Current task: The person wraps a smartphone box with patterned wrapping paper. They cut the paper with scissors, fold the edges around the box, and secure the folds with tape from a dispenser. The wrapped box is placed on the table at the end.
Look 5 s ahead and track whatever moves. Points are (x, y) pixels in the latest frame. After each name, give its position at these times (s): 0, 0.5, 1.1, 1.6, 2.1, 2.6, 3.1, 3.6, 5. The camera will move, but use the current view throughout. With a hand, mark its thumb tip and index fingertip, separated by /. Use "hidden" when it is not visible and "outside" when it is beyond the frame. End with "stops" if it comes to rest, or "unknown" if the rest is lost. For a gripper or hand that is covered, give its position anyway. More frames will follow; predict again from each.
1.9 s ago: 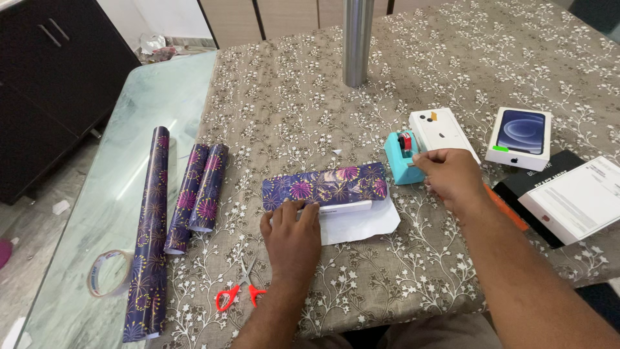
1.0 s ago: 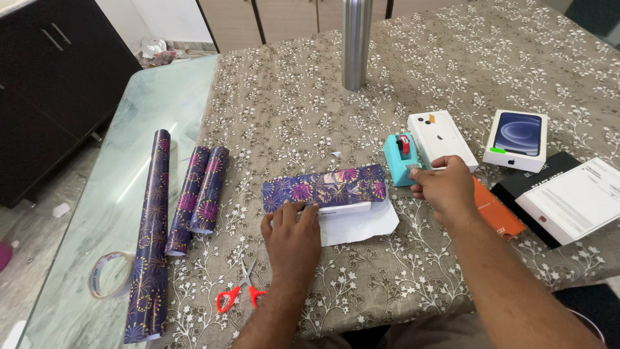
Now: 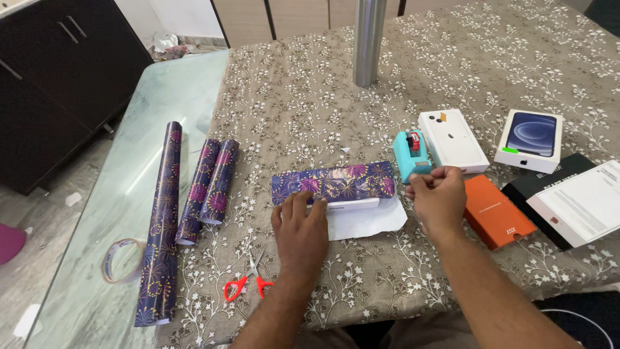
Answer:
left hand: (321, 212)/(321, 201) (318, 217)/(323, 203) (324, 217)/(321, 214) (325, 219)/(321, 212) (324, 212)/(321, 207) (323, 208)/(324, 206) stops
right hand: (413, 175)/(431, 172) (356, 212)/(363, 193) (342, 221)/(347, 201) (346, 209)/(343, 194) (343, 210)/(336, 199) (339, 213)/(337, 199) (337, 213)/(338, 200) (333, 210)/(339, 201) (334, 209)/(339, 200)

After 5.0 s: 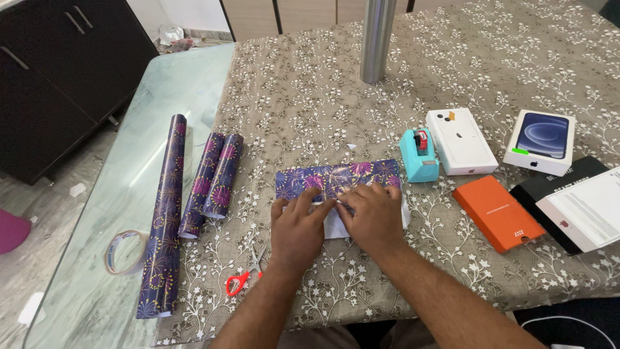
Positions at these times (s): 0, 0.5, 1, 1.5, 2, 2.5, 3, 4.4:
phone box in purple patterned wrapping paper: (339, 188) (339, 189) (340, 189) (340, 191) (341, 196) (346, 204) (346, 207) (351, 228)
left hand: (318, 213)/(331, 200) (321, 218)/(331, 200) (321, 223)/(329, 198) (315, 224)/(317, 195) (327, 243)/(322, 235) (322, 239)/(313, 244) (327, 242)/(325, 227) (351, 280)/(345, 263)
right hand: (337, 206)/(342, 196) (338, 207)/(342, 197) (339, 210)/(340, 194) (351, 228)/(353, 203) (368, 237)/(377, 232) (387, 228)/(406, 239) (374, 212)/(379, 171) (374, 236)/(380, 221)

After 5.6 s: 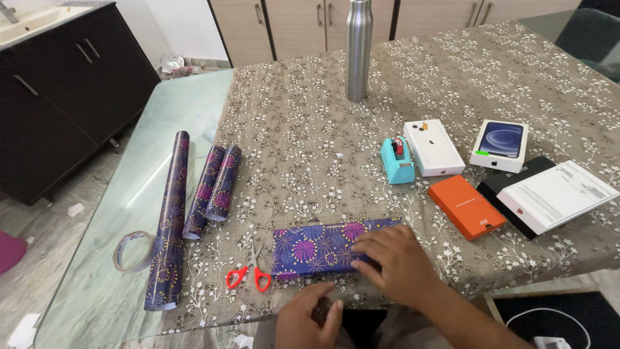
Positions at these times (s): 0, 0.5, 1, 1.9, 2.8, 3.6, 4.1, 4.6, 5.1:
phone box in purple patterned wrapping paper: (337, 248) (341, 250) (357, 264) (337, 271) (357, 269) (375, 241) (361, 232) (342, 229) (343, 225)
left hand: (337, 305)/(329, 286) (318, 279)/(334, 275) (331, 281)/(339, 269) (339, 274)/(348, 265) (334, 264)/(344, 259) (389, 297)/(348, 235) (338, 275)/(340, 217) (321, 261)/(333, 216) (350, 260)/(347, 216)
right hand: (355, 266)/(359, 248) (348, 235)/(349, 222) (358, 236)/(357, 253) (338, 278)/(345, 238) (358, 247)/(352, 242) (374, 231)/(371, 230) (389, 231)/(391, 226) (350, 251)/(357, 210) (355, 247)/(357, 216)

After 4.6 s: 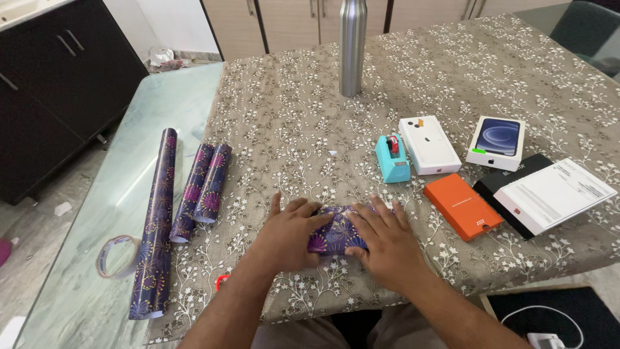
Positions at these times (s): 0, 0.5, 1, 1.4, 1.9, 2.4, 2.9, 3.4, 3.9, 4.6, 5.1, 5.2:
phone box in purple patterned wrapping paper: (337, 230) (338, 225) (340, 226) (341, 225) (340, 224) (342, 222) (327, 213) stops
left hand: (315, 263)/(328, 217) (346, 262)/(342, 216) (291, 221)/(274, 208) (278, 213)/(269, 207) (280, 209)/(271, 203) (346, 251)/(333, 212) (325, 235)/(315, 204) stops
right hand: (346, 253)/(353, 211) (350, 248)/(353, 216) (345, 249)/(351, 216) (346, 247)/(350, 216) (347, 245)/(349, 214) (348, 244)/(349, 213) (371, 217)/(386, 195) (382, 214)/(399, 198) (386, 187)/(388, 193) (377, 181)/(378, 191) (377, 188)/(375, 197) (377, 190)/(378, 200)

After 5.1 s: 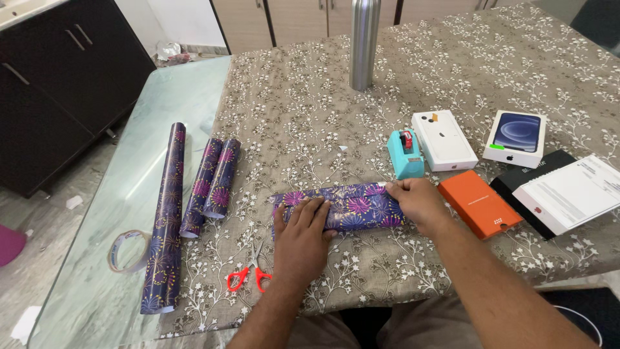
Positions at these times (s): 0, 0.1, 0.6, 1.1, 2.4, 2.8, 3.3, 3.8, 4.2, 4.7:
right hand: (387, 185)/(385, 194) (387, 187)/(387, 197) (353, 212)/(364, 181) (340, 231)/(346, 197) (405, 166)/(417, 159) (405, 163)/(413, 160) (411, 150)/(424, 148) (407, 148)/(419, 133) (406, 143)/(408, 140) (410, 145)/(410, 144)

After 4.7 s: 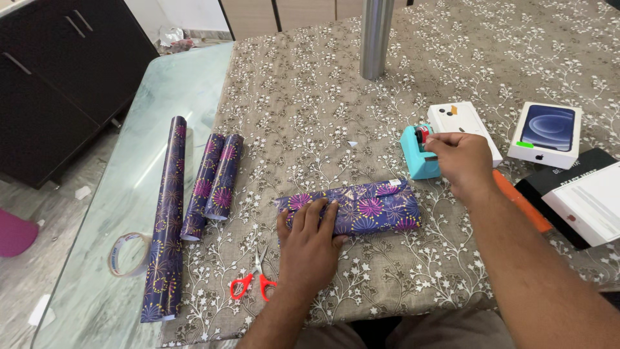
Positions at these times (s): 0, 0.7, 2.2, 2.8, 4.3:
right hand: (427, 144)/(427, 142) (429, 147)/(428, 145) (436, 161)/(442, 164) stops

